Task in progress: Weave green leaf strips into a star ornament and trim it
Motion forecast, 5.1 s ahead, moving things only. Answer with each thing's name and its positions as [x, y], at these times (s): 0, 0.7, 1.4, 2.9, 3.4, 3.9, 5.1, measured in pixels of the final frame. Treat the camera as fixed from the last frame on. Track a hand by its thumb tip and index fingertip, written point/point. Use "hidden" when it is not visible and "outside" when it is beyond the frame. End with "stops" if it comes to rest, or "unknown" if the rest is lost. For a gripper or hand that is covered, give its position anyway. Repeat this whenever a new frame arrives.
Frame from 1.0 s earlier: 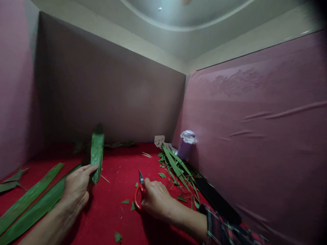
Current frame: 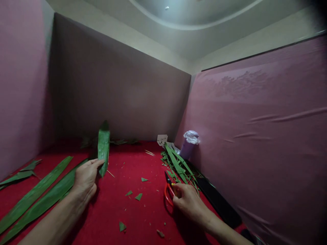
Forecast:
red and yellow scissors: [169, 189] [166, 196] [173, 197] hidden [189, 220] [190, 204] [173, 184]
right hand: [179, 196]/[175, 199] [171, 203]/[169, 209] [177, 206]/[175, 212] unknown

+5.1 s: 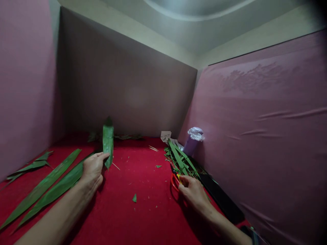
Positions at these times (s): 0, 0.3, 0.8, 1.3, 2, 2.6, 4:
red and yellow scissors: [176, 178] [154, 177] [140, 181] hidden hidden hidden hidden
long green bamboo leaf: [108, 143] [119, 144] [135, 151] [139, 154] [143, 148] [138, 154] [141, 155]
left hand: [110, 153]/[108, 152] [120, 157]/[117, 156] [137, 166]/[133, 167] [142, 167]/[138, 173] [143, 170]/[142, 168] [142, 173]/[137, 172] [141, 165]/[141, 167]
right hand: [180, 184]/[177, 187] [163, 186]/[160, 189] [145, 160]/[138, 168] [142, 168]/[143, 173] [145, 171]/[142, 179] [143, 166]/[144, 173] [140, 171]/[142, 179]

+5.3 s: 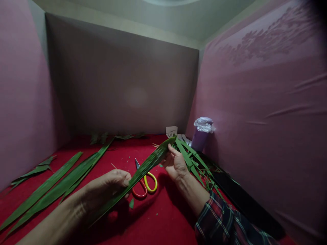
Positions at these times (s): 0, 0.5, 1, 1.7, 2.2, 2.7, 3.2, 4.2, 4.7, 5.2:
long green bamboo leaf: [141, 174] [132, 173] [134, 181] [134, 182] [129, 188] [126, 191] [127, 193] [124, 198] [126, 200] [125, 201]
left hand: [128, 184]/[126, 186] [130, 176]/[124, 179] [136, 178]/[132, 179] [138, 180]/[133, 181] [136, 174]/[135, 177] [137, 176]/[138, 179] [137, 180]/[134, 181] [138, 177]/[141, 179] [139, 181]/[140, 184] [140, 183]/[143, 185]
right hand: [169, 142]/[164, 145] [175, 142]/[169, 149] [142, 163]/[145, 173] [143, 168]/[146, 174] [135, 177]/[138, 183] [135, 172]/[139, 178] [140, 171]/[142, 176] [136, 171]/[139, 178] [140, 168]/[143, 175] [140, 168]/[145, 174]

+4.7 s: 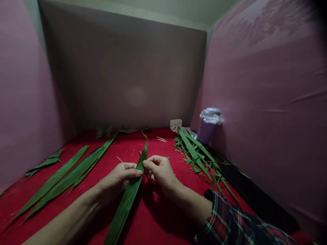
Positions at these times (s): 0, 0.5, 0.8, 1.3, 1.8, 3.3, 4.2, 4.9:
long green bamboo leaf: [130, 191] [130, 192] [130, 193] [129, 197] [127, 197] [126, 199] [126, 200] [129, 202]
left hand: [143, 173]/[144, 176] [144, 175]/[147, 177] [144, 175]/[146, 177] [143, 163]/[138, 167] [140, 164]/[143, 168] [139, 165]/[140, 168] [142, 165]/[142, 168] [145, 171]/[141, 175]
right hand: [143, 160]/[147, 167] [143, 160]/[149, 166] [143, 160]/[149, 166] [138, 169]/[144, 175] [141, 163]/[144, 171] [140, 165]/[143, 174] [142, 161]/[144, 170] [145, 160]/[149, 166]

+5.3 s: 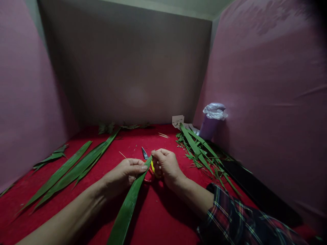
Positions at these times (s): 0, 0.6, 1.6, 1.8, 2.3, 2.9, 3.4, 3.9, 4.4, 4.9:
left hand: [149, 167]/[144, 172] [145, 164]/[146, 167] [146, 163]/[141, 165] [146, 162]/[141, 164] [145, 160]/[143, 164] [144, 159]/[141, 164] stops
right hand: [152, 152]/[157, 159] [148, 151]/[148, 162] [139, 162]/[146, 171] [139, 162]/[146, 171] [141, 163]/[147, 170] [139, 165]/[145, 170] [142, 161]/[144, 170] [141, 164]/[145, 170] stops

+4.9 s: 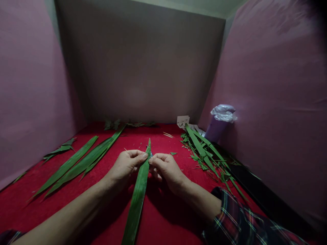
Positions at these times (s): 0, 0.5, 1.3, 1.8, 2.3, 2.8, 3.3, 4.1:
long green bamboo leaf: [139, 191] [139, 191] [142, 191] [142, 191] [142, 191] [140, 184] stops
left hand: [150, 155]/[148, 159] [152, 156]/[149, 161] [154, 166]/[151, 169] [155, 166]/[156, 168] [153, 167]/[154, 170] [148, 158]/[150, 161] [151, 156]/[151, 161] [152, 164]/[154, 161]
right hand: [149, 160]/[153, 167] [149, 158]/[153, 165] [152, 156]/[157, 165] [153, 155]/[156, 164] [153, 154]/[156, 164] [146, 159]/[151, 169] [149, 159]/[154, 167] [153, 154]/[154, 164]

